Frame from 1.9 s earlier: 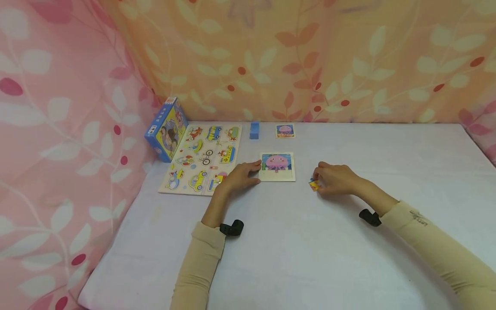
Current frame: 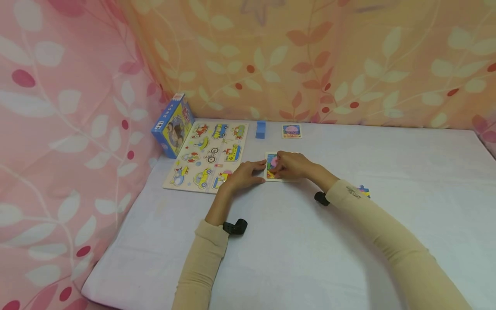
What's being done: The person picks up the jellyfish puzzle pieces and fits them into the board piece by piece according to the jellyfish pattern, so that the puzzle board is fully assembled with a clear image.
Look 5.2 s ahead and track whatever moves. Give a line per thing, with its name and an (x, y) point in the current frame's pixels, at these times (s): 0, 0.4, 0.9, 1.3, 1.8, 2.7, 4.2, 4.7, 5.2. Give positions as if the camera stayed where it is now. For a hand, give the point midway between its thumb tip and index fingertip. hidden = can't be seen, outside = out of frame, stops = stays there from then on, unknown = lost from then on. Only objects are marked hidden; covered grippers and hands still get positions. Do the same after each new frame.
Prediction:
pink-orange edge puzzle piece: hidden hidden hidden (343, 191) (343, 191) (294, 175) (281, 174) stops
right hand: (273, 176) (273, 177) (275, 173) (323, 176) (347, 192) (301, 176) (288, 170) (363, 181) (367, 196)

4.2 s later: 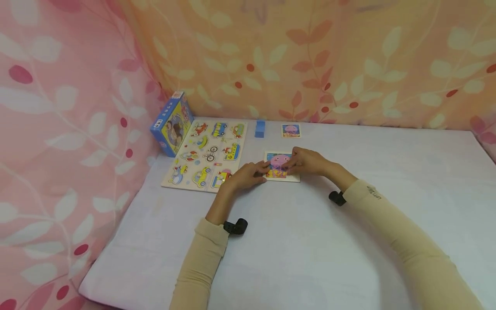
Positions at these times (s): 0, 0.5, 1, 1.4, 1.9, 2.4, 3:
blue-yellow corner puzzle piece: (362, 191) (362, 191) (361, 192) (351, 186) (294, 174) stops
right hand: (288, 169) (362, 181) (366, 196) (356, 189) (300, 175) (291, 174) (289, 176)

